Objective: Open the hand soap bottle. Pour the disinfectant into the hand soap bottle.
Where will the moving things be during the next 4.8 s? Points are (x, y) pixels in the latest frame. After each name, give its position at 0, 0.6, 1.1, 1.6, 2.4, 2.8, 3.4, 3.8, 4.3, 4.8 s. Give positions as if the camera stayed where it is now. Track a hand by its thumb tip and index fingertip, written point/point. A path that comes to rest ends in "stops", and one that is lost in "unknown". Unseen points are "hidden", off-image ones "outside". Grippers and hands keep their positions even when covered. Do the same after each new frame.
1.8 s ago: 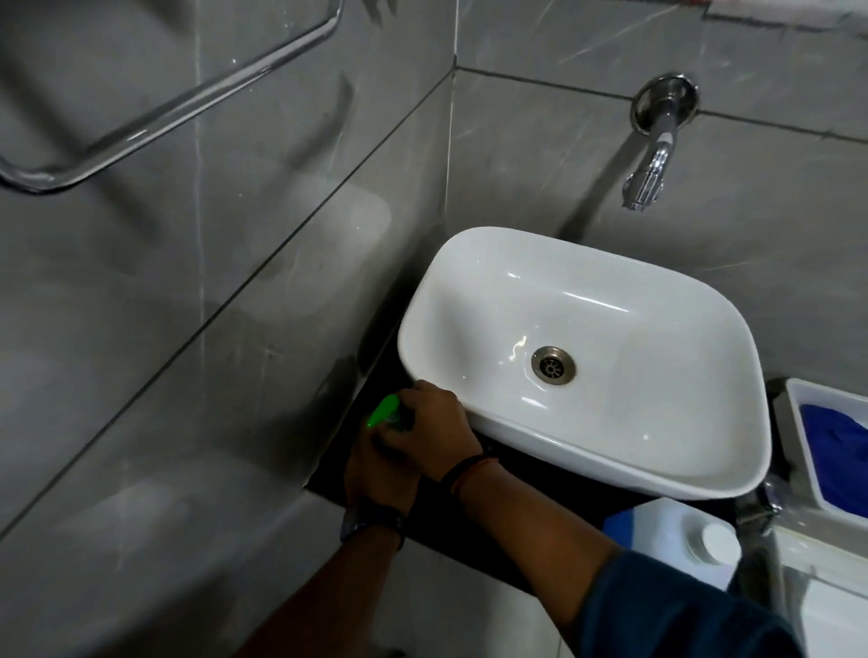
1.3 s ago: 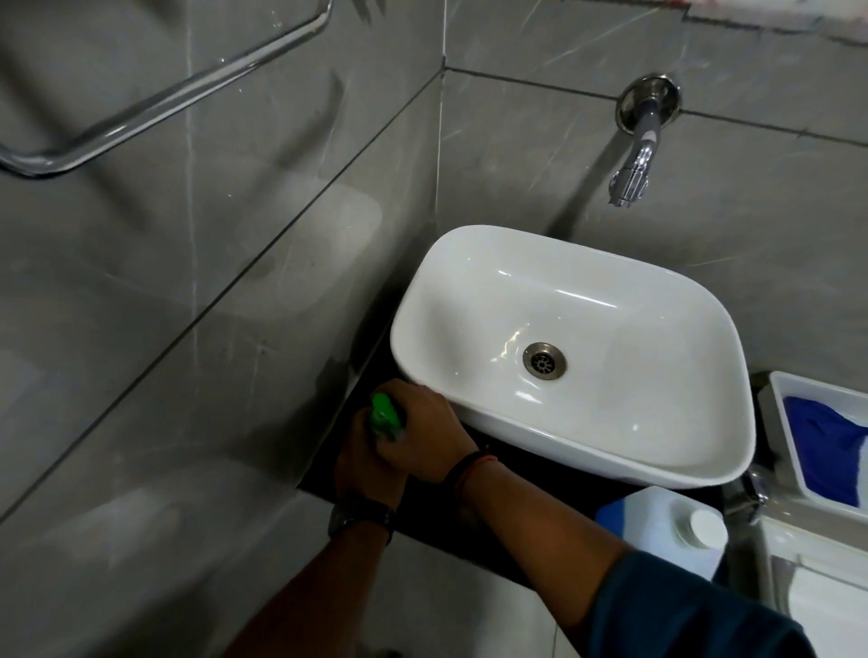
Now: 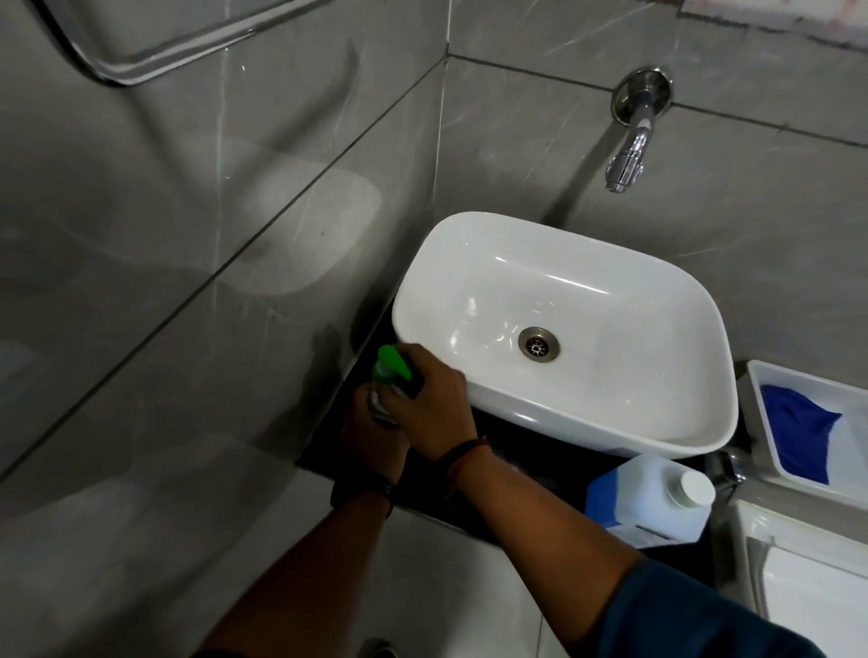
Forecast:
clear Dettol hand soap bottle: (382, 410) (387, 410) (380, 410) (380, 410) (380, 410) (380, 410) (380, 410) (380, 410) (388, 404) (505, 335)
green pump head with tube: (393, 368) (465, 445) (455, 458) (475, 476) stops
large plastic bottle of blue disinfectant: (646, 502) (646, 502) (646, 502) (646, 502) (646, 494) (655, 498) (646, 502) (645, 502) (638, 498) (754, 399)
small white screw cap: (694, 490) (694, 490) (694, 490) (694, 490) (694, 490) (711, 476) (527, 514) (529, 530) stops
left hand: (401, 413)/(378, 387) (428, 413)/(384, 390) (427, 406)/(338, 363) (656, 463)/(621, 424) (745, 544)/(671, 446) (720, 495)/(702, 453) (536, 526)/(527, 494) (520, 515)/(465, 478) (435, 419)/(382, 394) (570, 361)/(505, 305)
right hand: (382, 385)/(384, 360) (479, 452)/(469, 432) (458, 453)/(460, 421) (748, 493)/(762, 456) (658, 527)/(690, 469) (656, 532)/(693, 469) (652, 533)/(701, 480) (648, 535)/(695, 484) (641, 536)/(678, 485) (774, 413)/(843, 367)

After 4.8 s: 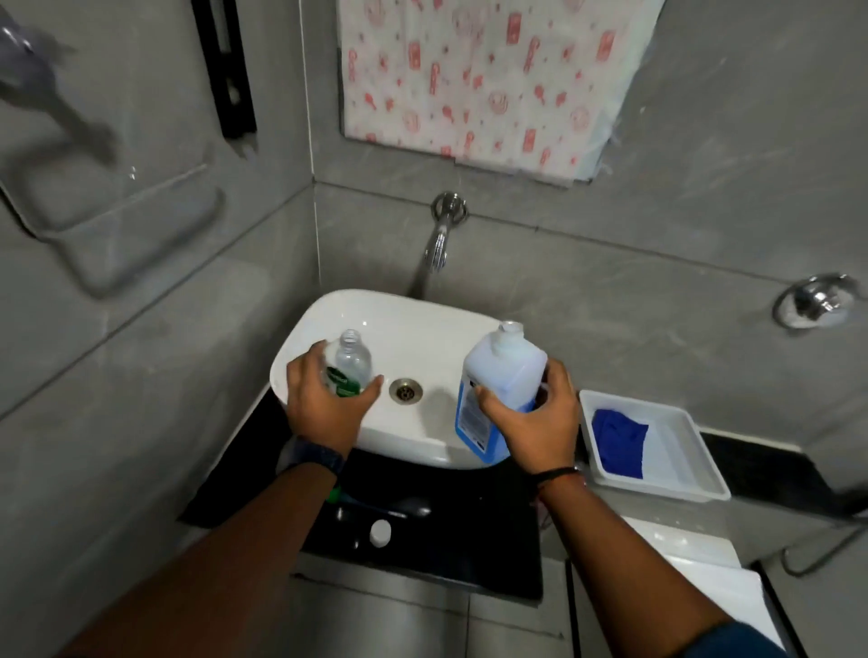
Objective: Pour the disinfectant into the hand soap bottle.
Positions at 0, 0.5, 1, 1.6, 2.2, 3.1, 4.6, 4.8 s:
clear Dettol hand soap bottle: (346, 372) (445, 258) (511, 206) (532, 201) (525, 204) (518, 204) (523, 198) (528, 198)
large plastic bottle of blue disinfectant: (498, 393) (583, 248) (666, 150) (688, 132) (676, 130) (669, 129) (676, 114) (682, 115)
left hand: (381, 382)/(333, 347) (497, 276)/(423, 221) (582, 225)/(490, 149) (609, 224)/(518, 144) (601, 232)/(512, 148) (592, 232)/(501, 151) (600, 224)/(501, 141) (606, 224)/(505, 144)
right hand: (478, 393)/(518, 363) (556, 256)/(599, 172) (660, 188)/(695, 88) (693, 177)/(722, 53) (673, 181)/(701, 38) (677, 177)/(693, 37) (686, 170)/(702, 16) (691, 169)/(706, 14)

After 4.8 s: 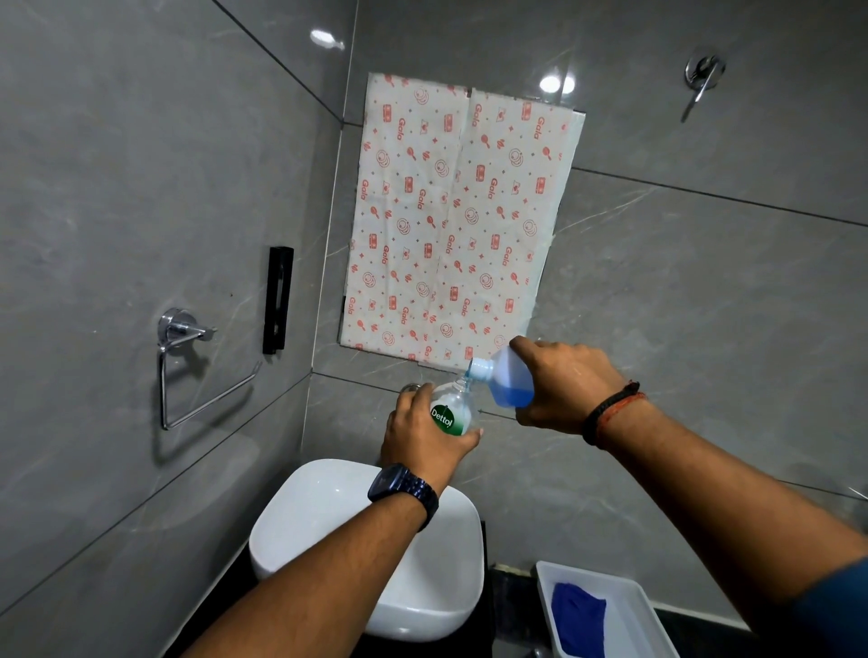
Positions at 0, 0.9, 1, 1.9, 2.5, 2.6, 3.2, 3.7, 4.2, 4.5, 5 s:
clear Dettol hand soap bottle: (449, 412) (458, 416) (460, 416) (466, 416) (465, 412) (465, 413) (462, 412) (459, 410) (455, 408) stops
large plastic bottle of blue disinfectant: (517, 379) (525, 383) (527, 384) (533, 384) (531, 379) (531, 379) (529, 378) (526, 375) (521, 373) (518, 371) (515, 370)
left hand: (485, 431)/(434, 387) (493, 433)/(445, 389) (494, 434)/(446, 387) (502, 433)/(452, 388) (500, 430)/(451, 386) (500, 431)/(450, 387) (497, 429)/(447, 385) (495, 427)/(444, 384) (491, 425)/(440, 383) stops
right hand: (517, 408)/(512, 346) (527, 411)/(521, 354) (529, 410)/(522, 353) (535, 411)/(529, 354) (533, 408)/(526, 350) (533, 408)/(525, 350) (532, 407)/(525, 348) (531, 404)/(523, 346) (526, 402)/(520, 346) stops

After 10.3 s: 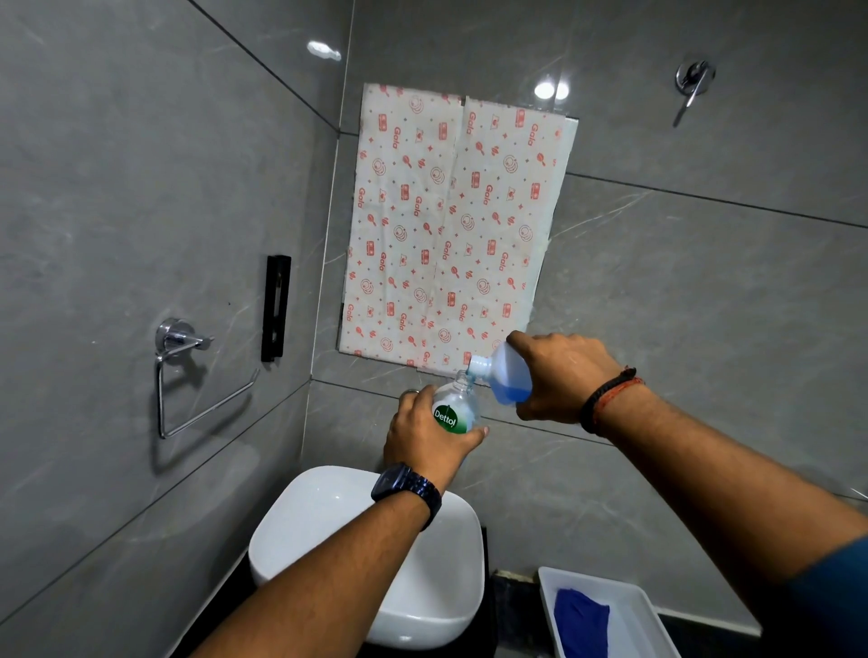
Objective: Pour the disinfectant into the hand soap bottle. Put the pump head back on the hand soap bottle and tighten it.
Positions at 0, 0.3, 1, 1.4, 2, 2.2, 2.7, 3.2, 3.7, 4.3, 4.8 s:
clear Dettol hand soap bottle: (452, 412) (451, 411) (451, 413) (452, 414) (428, 432) (362, 488) (220, 627) (217, 652) (219, 654) (239, 619) (286, 570)
green pump head with tube: hidden hidden hidden hidden hidden outside outside outside outside (298, 513) (301, 489)
large plastic bottle of blue disinfectant: (514, 374) (514, 373) (514, 375) (516, 375) (517, 422) (473, 486) (399, 643) (398, 652) (384, 652) stops
left hand: (489, 426)/(435, 385) (489, 427)/(436, 387) (489, 427)/(435, 388) (490, 427)/(436, 387) (460, 444)/(414, 409) (390, 505)/(350, 474) (253, 630)/(217, 607) outside/(216, 638) outside/(215, 635) (265, 635)/(233, 601) (313, 580)/(281, 544)
right hand: (519, 404)/(511, 345) (518, 406)/(511, 345) (519, 405)/(512, 345) (520, 405)/(513, 345) (484, 422)/(512, 377) (454, 488)/(488, 457) outside/(433, 629) outside/(462, 646) outside/(294, 652) (286, 520)/(294, 505) (294, 499)/(301, 485)

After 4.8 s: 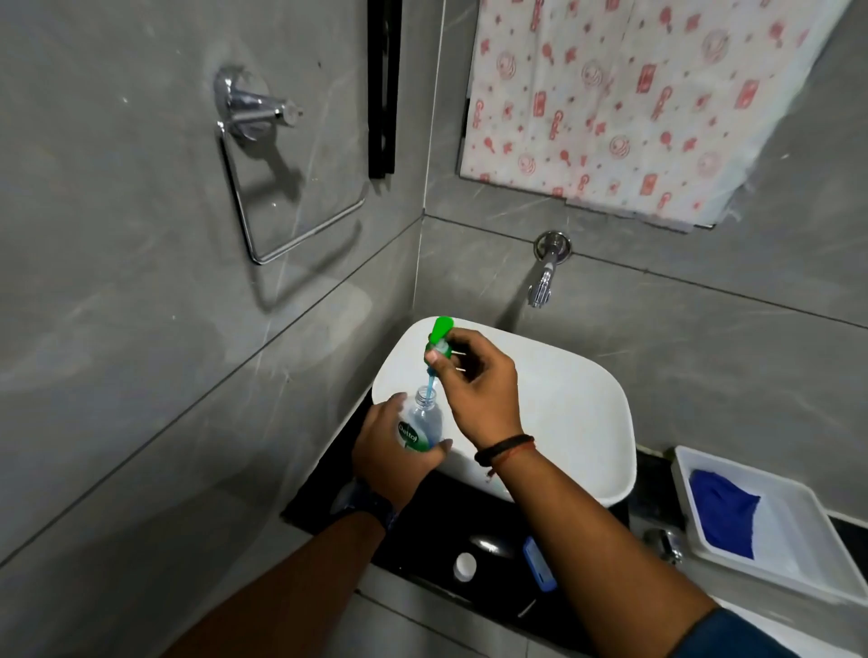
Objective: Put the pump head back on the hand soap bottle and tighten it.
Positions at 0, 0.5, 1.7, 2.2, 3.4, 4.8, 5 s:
clear Dettol hand soap bottle: (419, 429) (430, 416) (436, 411) (436, 411) (402, 418) (370, 486) (370, 486)
green pump head with tube: (438, 345) (440, 365) (448, 359) (451, 357) (406, 377) (364, 456) (364, 456)
large plastic bottle of blue disinfectant: (542, 559) (542, 559) (542, 559) (542, 559) (542, 559) (584, 553) (597, 560)
left hand: (451, 445)/(411, 400) (463, 433)/(420, 381) (467, 426)/(428, 377) (465, 427)/(433, 379) (425, 434)/(391, 397) (453, 555)/(409, 522) (501, 577)/(478, 523)
right hand: (429, 356)/(437, 339) (433, 380)/(444, 365) (427, 377)/(471, 321) (424, 375)/(468, 321) (407, 402)/(443, 367) (528, 521)/(550, 501) (572, 544)/(616, 520)

